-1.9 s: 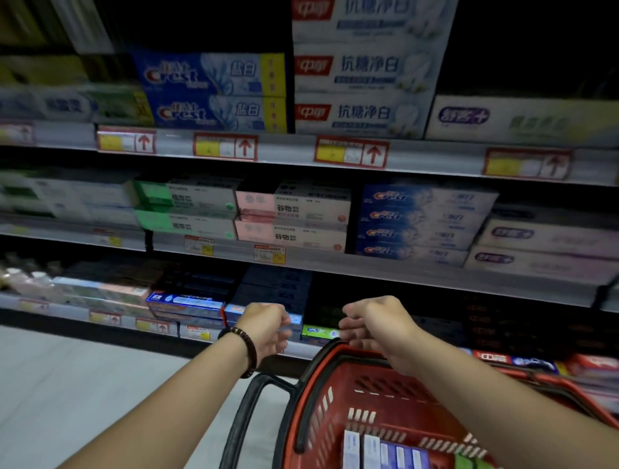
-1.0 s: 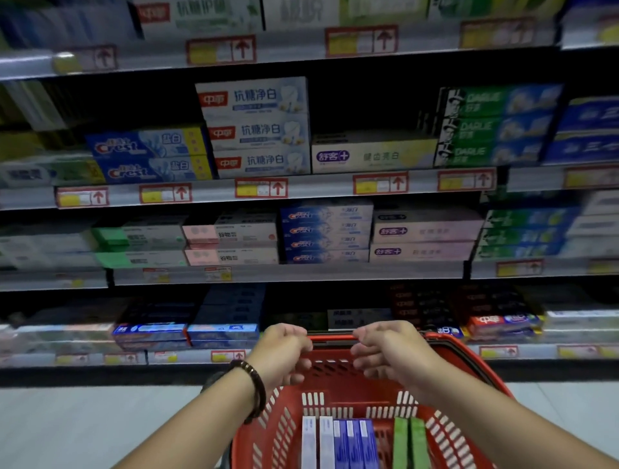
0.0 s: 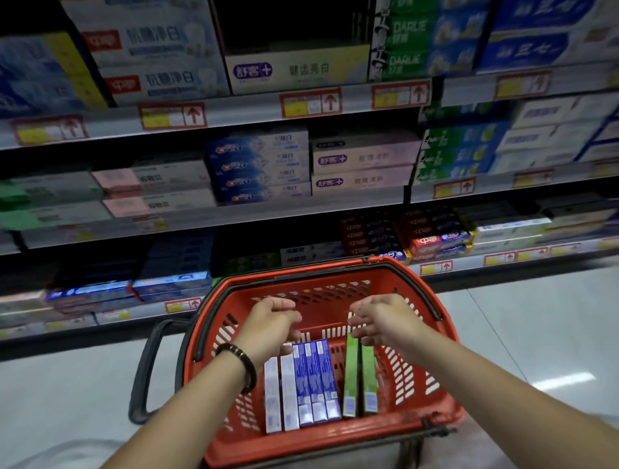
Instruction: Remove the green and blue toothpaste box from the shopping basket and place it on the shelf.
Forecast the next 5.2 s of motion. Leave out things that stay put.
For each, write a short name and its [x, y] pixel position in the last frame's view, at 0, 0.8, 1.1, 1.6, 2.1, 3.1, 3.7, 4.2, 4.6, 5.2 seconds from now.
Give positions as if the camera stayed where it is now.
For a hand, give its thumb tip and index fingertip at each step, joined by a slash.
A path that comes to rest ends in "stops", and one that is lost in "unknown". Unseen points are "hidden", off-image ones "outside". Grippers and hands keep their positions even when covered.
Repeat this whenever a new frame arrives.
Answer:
green and blue Crest toothpaste box: [351, 374] [351, 374] [351, 374] [351, 374] [354, 363] [359, 359] [350, 334] [310, 279] [290, 257] [291, 254]
left hand: [296, 314]/[295, 306] [331, 360]/[336, 359] [341, 372]/[346, 375] [355, 364]/[344, 354] [364, 366]/[346, 361] [351, 361]/[348, 364] [336, 330]/[335, 325] [294, 279]/[297, 280] [280, 259]/[281, 258] [243, 238]/[236, 237]
right hand: [359, 311]/[353, 312] [367, 339]/[366, 342] [372, 349]/[372, 348] [380, 350]/[378, 356] [380, 349]/[378, 351] [378, 336]/[378, 340] [369, 311]/[370, 316] [342, 283]/[337, 298] [337, 295]/[331, 283] [345, 273]/[334, 266]

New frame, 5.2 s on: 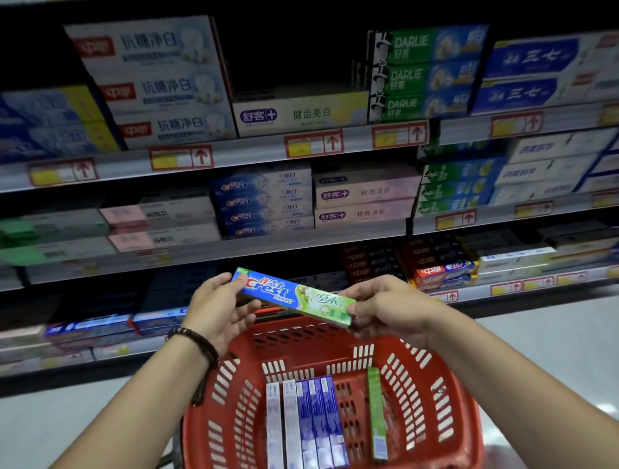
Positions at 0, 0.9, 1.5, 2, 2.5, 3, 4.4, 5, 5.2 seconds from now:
green and blue Crest toothpaste box: [295, 297] [293, 278] [290, 270] [265, 269] [248, 271] [243, 281] [246, 294] [246, 295] [251, 296]
left hand: [246, 276]/[238, 273] [233, 287]/[235, 278] [227, 277]/[229, 268] [212, 276]/[216, 264] [203, 282]/[208, 271] [201, 286]/[208, 285] [213, 299]/[212, 305] stops
right hand: [349, 311]/[338, 304] [352, 281]/[354, 272] [347, 270]/[350, 259] [316, 274]/[314, 263] [286, 274]/[290, 269] [279, 275]/[283, 276] [285, 290]/[282, 290] [283, 285]/[281, 287] [285, 280]/[284, 283]

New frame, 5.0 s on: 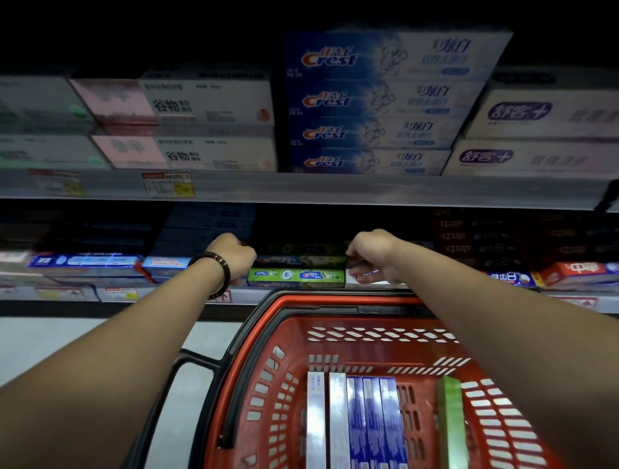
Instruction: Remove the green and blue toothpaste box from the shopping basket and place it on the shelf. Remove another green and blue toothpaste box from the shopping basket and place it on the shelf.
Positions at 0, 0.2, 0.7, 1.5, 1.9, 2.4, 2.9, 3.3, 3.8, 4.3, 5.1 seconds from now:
green and blue Crest toothpaste box: [452, 428] [452, 428] [452, 428] [452, 428] [452, 428] [452, 428] [452, 428] [452, 428] [452, 428] [444, 438] [443, 442]
left hand: [249, 255]/[247, 264] [247, 252]/[247, 261] [256, 251]/[260, 251] [314, 260]/[328, 257] [377, 309]/[392, 299] [450, 439]/[463, 428] [462, 467]/[464, 459] [469, 452]/[476, 456] [475, 455]/[484, 437] outside/[474, 453] [465, 466]/[449, 427]
right hand: [353, 253]/[349, 254] [356, 246]/[355, 249] [374, 247]/[367, 245] [452, 267]/[433, 260] [518, 319]/[491, 310] [591, 437]/[564, 427] outside/[606, 467] outside/[615, 454] outside outside outside

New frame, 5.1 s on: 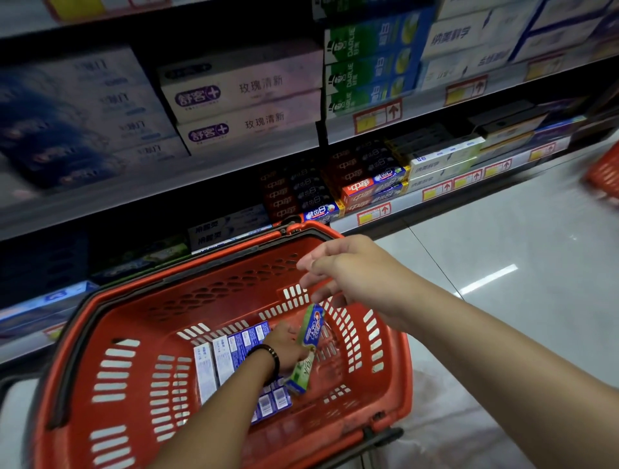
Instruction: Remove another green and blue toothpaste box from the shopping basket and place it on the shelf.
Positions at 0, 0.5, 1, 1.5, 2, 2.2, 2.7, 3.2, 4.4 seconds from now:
green and blue Crest toothpaste box: [306, 349] [284, 344] [250, 335] [207, 331] [176, 307] [166, 305] [158, 305] [140, 282] [103, 243]
left hand: [307, 356]/[298, 336] [271, 357]/[284, 344] [238, 355]/[252, 327] [197, 347]/[209, 323] [171, 328]/[182, 305] [169, 325]/[178, 305] [91, 280]/[101, 274] [33, 282]/[40, 261] outside
right hand: [310, 263]/[300, 270] [300, 258]/[291, 265] [280, 258]/[274, 269] [258, 271]/[253, 283] [203, 327]/[207, 327] [190, 347]/[195, 326] [210, 327]/[184, 316] [213, 288]/[223, 272] [184, 226]/[191, 215]

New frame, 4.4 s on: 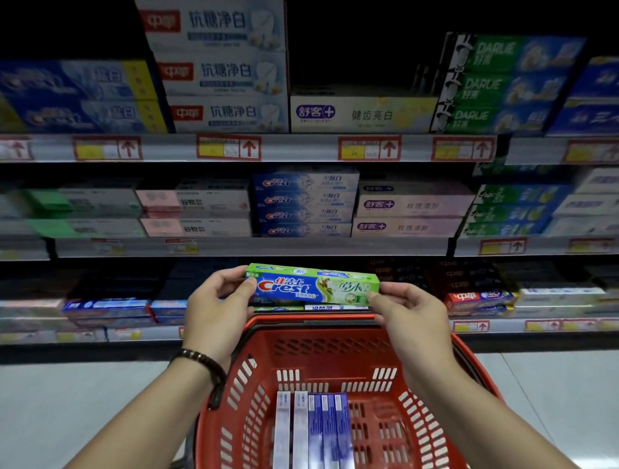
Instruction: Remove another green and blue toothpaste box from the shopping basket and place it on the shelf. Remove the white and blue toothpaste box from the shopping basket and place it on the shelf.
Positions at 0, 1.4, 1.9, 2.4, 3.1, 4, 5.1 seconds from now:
green and blue Crest toothpaste box: [312, 285] [273, 283] [270, 293] [267, 302] stops
left hand: [250, 279]/[249, 268] [227, 290]/[234, 283] unknown
right hand: [370, 292]/[375, 286] [318, 275]/[317, 278] unknown

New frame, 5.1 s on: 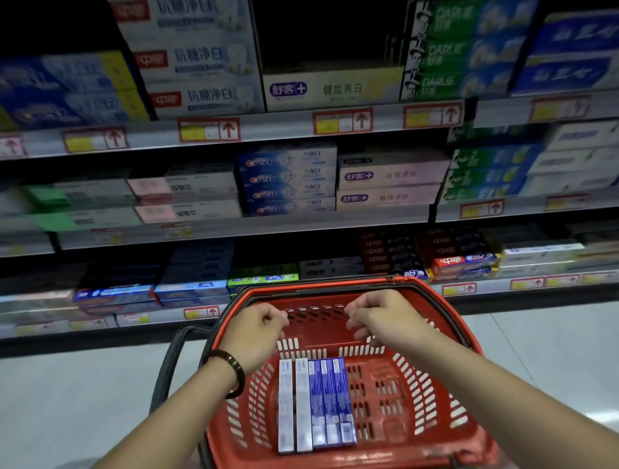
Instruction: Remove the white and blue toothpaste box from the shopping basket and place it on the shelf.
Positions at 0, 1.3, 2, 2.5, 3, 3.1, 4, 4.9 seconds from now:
white and blue toothpaste box: [285, 406] [285, 406] [285, 406] [280, 410] [279, 405] [279, 406] [300, 365] [316, 328]
left hand: [282, 311]/[288, 325] [305, 392]/[295, 400] [287, 400]/[295, 393] [284, 404]/[293, 400] [283, 394]/[289, 396] [280, 395]/[287, 397] [298, 361]/[300, 356] [313, 320]/[310, 316]
right hand: [351, 309]/[347, 314] [367, 353]/[387, 360] [365, 342]/[376, 342] [366, 342]/[379, 343] [365, 339]/[373, 337] [364, 341]/[371, 337] [350, 326]/[357, 325] [344, 319]/[347, 303]

